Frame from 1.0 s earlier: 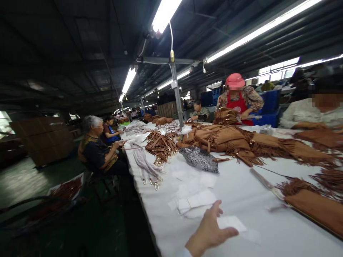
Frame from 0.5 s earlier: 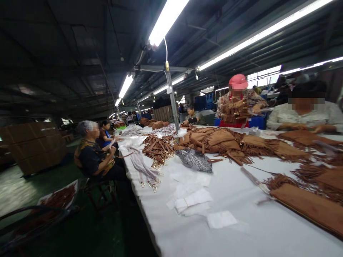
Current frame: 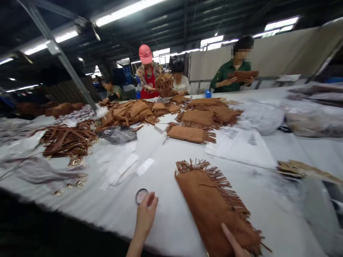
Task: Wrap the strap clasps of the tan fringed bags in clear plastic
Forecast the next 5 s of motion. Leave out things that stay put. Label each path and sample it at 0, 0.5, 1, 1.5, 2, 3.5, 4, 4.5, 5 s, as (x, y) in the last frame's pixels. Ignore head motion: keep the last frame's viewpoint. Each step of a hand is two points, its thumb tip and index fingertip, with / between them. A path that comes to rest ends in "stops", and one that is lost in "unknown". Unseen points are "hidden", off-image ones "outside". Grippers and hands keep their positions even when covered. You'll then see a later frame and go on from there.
tan fringed bag with strap: hidden (206, 190) (195, 166) (194, 167) (194, 168) (216, 205) (219, 207) (225, 197) (221, 212)
left hand: (157, 196)/(155, 191) (191, 199)/(204, 203) (202, 211)/(203, 211) (205, 220)/(201, 221) (200, 221)/(195, 214) (186, 218)/(187, 220) (195, 235)/(199, 214) (206, 203)/(204, 201) (196, 210)/(192, 215)

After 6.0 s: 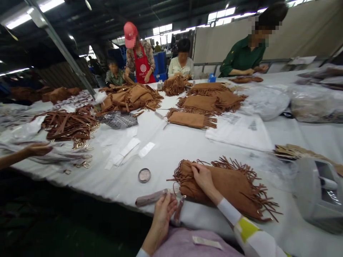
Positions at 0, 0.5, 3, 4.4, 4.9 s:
tan fringed bag with strap: (222, 187) (217, 188) (205, 178) (204, 173) (203, 172)
left hand: (171, 192)/(172, 195) (151, 181)/(141, 170) (176, 180)/(173, 175) (169, 180)/(171, 178) (168, 173)/(169, 177)
right hand: (193, 166)/(190, 166) (201, 199)/(199, 185) (261, 146)/(259, 150) (211, 173)/(210, 177) (206, 178)/(204, 179)

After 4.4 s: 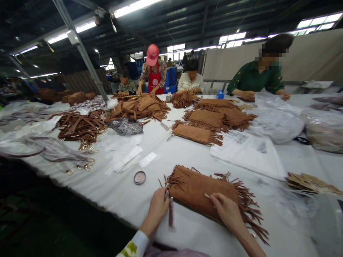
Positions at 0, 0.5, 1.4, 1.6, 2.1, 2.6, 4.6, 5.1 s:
tan fringed bag with strap: (204, 194) (202, 192) (194, 190) (193, 189) (189, 188) (184, 188) hidden hidden
brown paper hang tag with string: hidden hidden (230, 218) (225, 216) (217, 212) hidden hidden hidden
left hand: (166, 196)/(169, 194) (166, 188)/(167, 192) (164, 185)/(166, 191) (164, 187)/(165, 192) (163, 197)/(163, 196) (163, 196)/(161, 199) unknown
right hand: (211, 195)/(210, 200) (206, 200)/(204, 201) (197, 192)/(197, 197) (190, 192)/(190, 197) (184, 193)/(184, 195) (166, 194)/(166, 200) unknown

